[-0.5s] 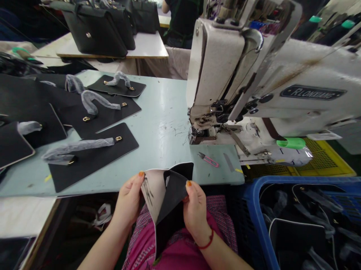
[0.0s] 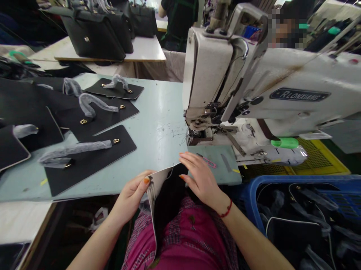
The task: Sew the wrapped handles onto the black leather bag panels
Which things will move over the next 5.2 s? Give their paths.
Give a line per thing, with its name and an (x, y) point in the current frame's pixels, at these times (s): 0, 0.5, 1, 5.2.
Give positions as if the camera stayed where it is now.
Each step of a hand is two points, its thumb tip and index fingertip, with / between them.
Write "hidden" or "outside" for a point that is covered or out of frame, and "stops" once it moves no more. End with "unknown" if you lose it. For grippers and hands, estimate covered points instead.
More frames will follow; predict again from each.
black leather bag panel with wrapped handle: (165, 199) (171, 200) (156, 178) (160, 150)
left hand: (149, 179)/(160, 179) (165, 202)/(167, 196) (172, 210)/(184, 193) (182, 147)/(177, 143)
right hand: (182, 176)/(177, 164) (183, 172)/(178, 173) (193, 179)/(180, 172) unknown

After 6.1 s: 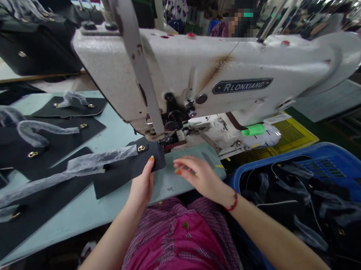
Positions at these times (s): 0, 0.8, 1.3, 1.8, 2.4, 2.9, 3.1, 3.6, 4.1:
right hand: (181, 168)/(177, 163) (162, 165)/(161, 166) (160, 165)/(161, 167) (163, 168)/(161, 170) (162, 165)/(159, 167) (164, 167)/(166, 170) (164, 160)/(162, 167) (161, 164)/(166, 164) (160, 162)/(166, 165)

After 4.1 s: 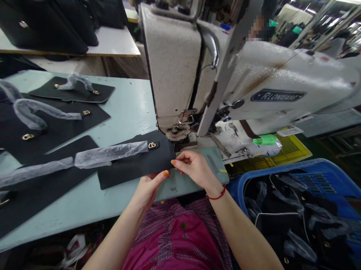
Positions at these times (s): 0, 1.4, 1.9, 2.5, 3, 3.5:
left hand: (167, 172)/(167, 167) (168, 167)/(167, 167) (169, 166)/(166, 166) (169, 166)/(168, 166) stops
right hand: (172, 162)/(175, 165) (172, 163)/(175, 165) (179, 158)/(178, 159) (173, 166)/(172, 171) (173, 164)/(176, 172) (172, 160)/(175, 172)

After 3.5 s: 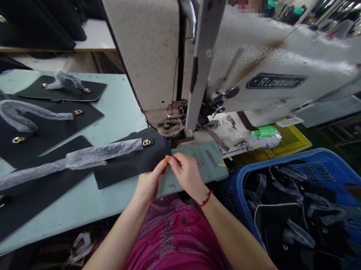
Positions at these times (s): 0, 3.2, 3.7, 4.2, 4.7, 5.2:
black leather bag panel with wrapped handle: (133, 158) (124, 151) (120, 151) (124, 154) (124, 153) (121, 149)
left hand: (166, 160)/(165, 160) (155, 173)/(156, 173) unknown
right hand: (168, 157)/(172, 169) (166, 140)/(171, 156) (170, 141)/(171, 157) (169, 147)/(168, 154) (169, 145)/(168, 152) (167, 146)/(166, 155)

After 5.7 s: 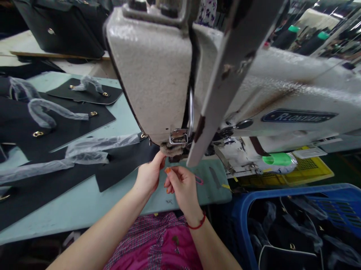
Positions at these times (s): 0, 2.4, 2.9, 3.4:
black leather bag panel with wrapped handle: (127, 161) (132, 211) (134, 213) (156, 215)
right hand: (168, 169)/(165, 174) (160, 162)/(166, 177) (160, 164)/(166, 179) (165, 165)/(174, 177)

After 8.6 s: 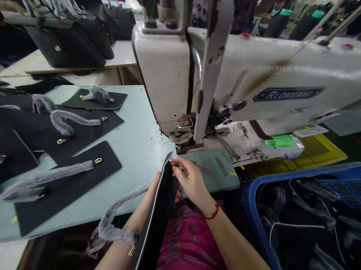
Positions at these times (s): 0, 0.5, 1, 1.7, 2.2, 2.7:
black leather bag panel with wrapped handle: (156, 214) (139, 221) (132, 200) (144, 177) (146, 183) (146, 183)
right hand: (175, 169)/(171, 160) (176, 162)/(171, 153) (178, 166)/(181, 163) (175, 167)/(175, 166) (180, 165)/(179, 167) (178, 162)/(177, 163)

